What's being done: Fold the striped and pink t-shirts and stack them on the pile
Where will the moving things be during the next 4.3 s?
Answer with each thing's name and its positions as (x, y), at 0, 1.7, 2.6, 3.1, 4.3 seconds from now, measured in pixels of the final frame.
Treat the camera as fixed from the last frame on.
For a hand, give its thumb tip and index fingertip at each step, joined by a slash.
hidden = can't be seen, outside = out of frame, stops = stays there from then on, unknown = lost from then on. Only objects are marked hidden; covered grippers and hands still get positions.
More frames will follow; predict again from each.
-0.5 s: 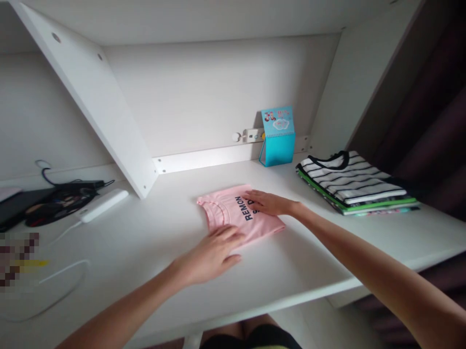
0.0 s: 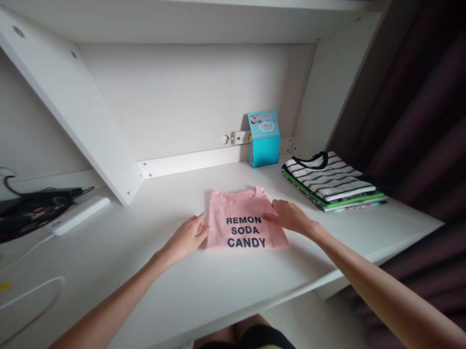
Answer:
dark grey CHINA t-shirt: hidden hidden (114, 238) (118, 232) (211, 244)
stack of folded t-shirts: (331, 182) (331, 182) outside (20, 259) (20, 259)
left hand: (209, 229)/(210, 218) (215, 228)/(216, 216) (42, 249)/(26, 239) (148, 220)/(154, 211) (275, 342)/(271, 328)

